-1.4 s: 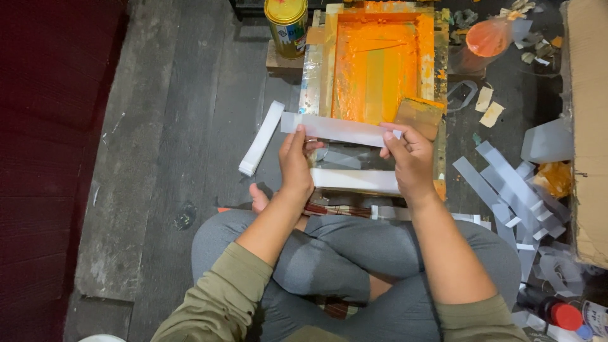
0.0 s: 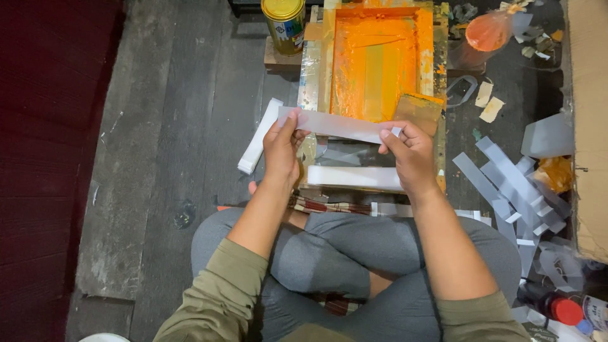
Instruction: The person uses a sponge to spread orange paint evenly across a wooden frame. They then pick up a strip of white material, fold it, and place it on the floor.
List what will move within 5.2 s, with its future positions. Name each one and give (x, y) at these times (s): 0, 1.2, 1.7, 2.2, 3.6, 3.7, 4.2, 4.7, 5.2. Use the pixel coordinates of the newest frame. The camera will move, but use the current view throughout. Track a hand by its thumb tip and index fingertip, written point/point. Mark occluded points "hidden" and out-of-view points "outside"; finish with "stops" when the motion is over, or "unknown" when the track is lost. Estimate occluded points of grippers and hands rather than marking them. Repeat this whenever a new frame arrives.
translucent white strip: (340, 126) (329, 133) (342, 122) (349, 118) (366, 121) (367, 121) (388, 133) (411, 153) (411, 153)
left hand: (293, 115)/(297, 113) (336, 130)/(334, 127) (295, 112)/(292, 104) (295, 114)/(292, 105) (314, 123)/(307, 118) (314, 123)/(307, 119) (330, 134)/(323, 129) (361, 160)/(355, 150) (363, 160)/(357, 150)
right hand: (385, 133)/(383, 125) (367, 145)/(367, 136) (391, 131)/(392, 123) (398, 127)/(399, 120) (411, 125)/(427, 109) (412, 124)/(433, 105) (385, 142)/(386, 120) (360, 150)/(357, 134) (362, 150)/(357, 138)

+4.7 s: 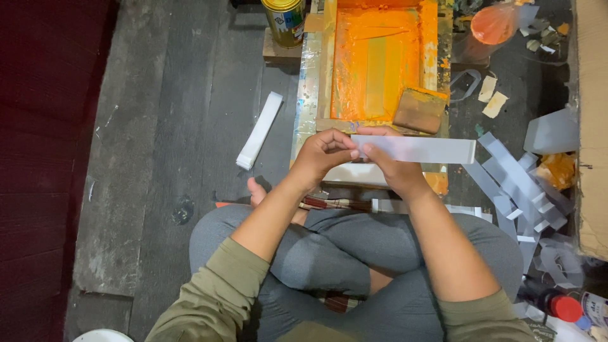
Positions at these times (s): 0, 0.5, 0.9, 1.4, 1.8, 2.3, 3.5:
translucent white strip: (413, 149) (413, 149) (411, 150) (409, 147) (405, 145) (375, 135) (336, 123)
left hand: (362, 155)/(356, 146) (364, 156)/(358, 146) (360, 154)/(349, 143) (358, 153)/(352, 138) (349, 145)/(344, 133) (315, 129)/(313, 120) (281, 117)/(275, 111)
right hand: (361, 146)/(358, 129) (363, 146)/(357, 133) (363, 145)/(357, 133) (363, 144)/(356, 132) (369, 141)/(364, 129) (381, 132)/(377, 120) (383, 134)/(383, 116)

